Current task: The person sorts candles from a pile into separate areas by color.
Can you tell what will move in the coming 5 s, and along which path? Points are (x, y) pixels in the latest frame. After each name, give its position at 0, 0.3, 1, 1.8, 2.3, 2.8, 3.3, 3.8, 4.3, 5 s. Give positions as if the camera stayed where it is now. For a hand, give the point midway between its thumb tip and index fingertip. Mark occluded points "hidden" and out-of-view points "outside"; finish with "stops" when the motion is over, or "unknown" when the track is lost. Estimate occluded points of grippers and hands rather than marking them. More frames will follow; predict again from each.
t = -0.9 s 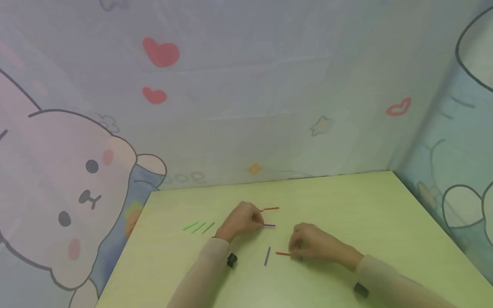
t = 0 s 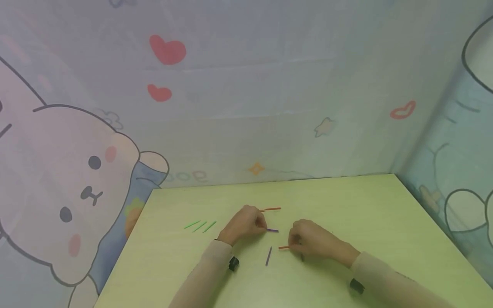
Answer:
red candle: (287, 247) (286, 223) (269, 195) (265, 204) stops
right hand: (287, 241) (286, 221) (268, 193) (265, 201) (266, 202) (265, 203) (267, 201) (283, 207) (299, 230) (300, 249)

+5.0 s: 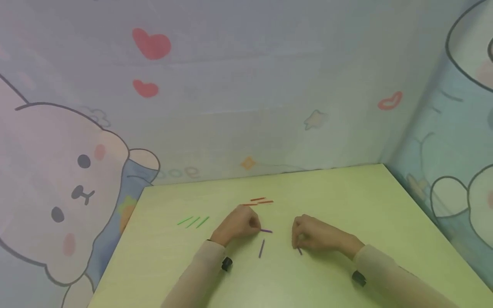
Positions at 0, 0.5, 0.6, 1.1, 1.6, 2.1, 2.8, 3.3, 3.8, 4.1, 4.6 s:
purple candle: (265, 230) (276, 218) (284, 214) (314, 212) (323, 216) stops
purple candle: (298, 248) (303, 250) (304, 250) (309, 260) (305, 262) (303, 261) (299, 258) (307, 223) (319, 201) (326, 204) (328, 211)
left hand: (256, 225) (267, 213) (274, 209) (302, 206) (312, 208) (311, 209) (296, 207) (265, 214) (259, 236) (258, 237) (252, 240)
right hand: (292, 241) (298, 245) (300, 246) (306, 254) (302, 255) (301, 254) (296, 252) (304, 222) (314, 201) (321, 204) (323, 210)

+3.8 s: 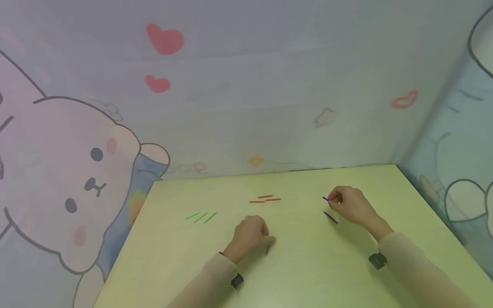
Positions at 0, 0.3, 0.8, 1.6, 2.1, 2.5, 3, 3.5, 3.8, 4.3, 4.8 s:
purple candle: (328, 200) (335, 204) (337, 211) (338, 213) (338, 214) (338, 214) (338, 214) (338, 214) (338, 214) hidden hidden
purple candle: (268, 249) (267, 248) (264, 243) (263, 242) (267, 237) (286, 223) (308, 218) (325, 216) (334, 214) (337, 218) (335, 218)
left hand: (266, 234) (265, 234) (259, 237) (256, 238) (261, 233) (278, 219) (299, 215) (316, 212) (326, 210) (332, 211) (324, 207)
right hand: (323, 200) (330, 203) (332, 209) (333, 209) (338, 207) (342, 209) (336, 213) (335, 211) (332, 208) (329, 206) (328, 207)

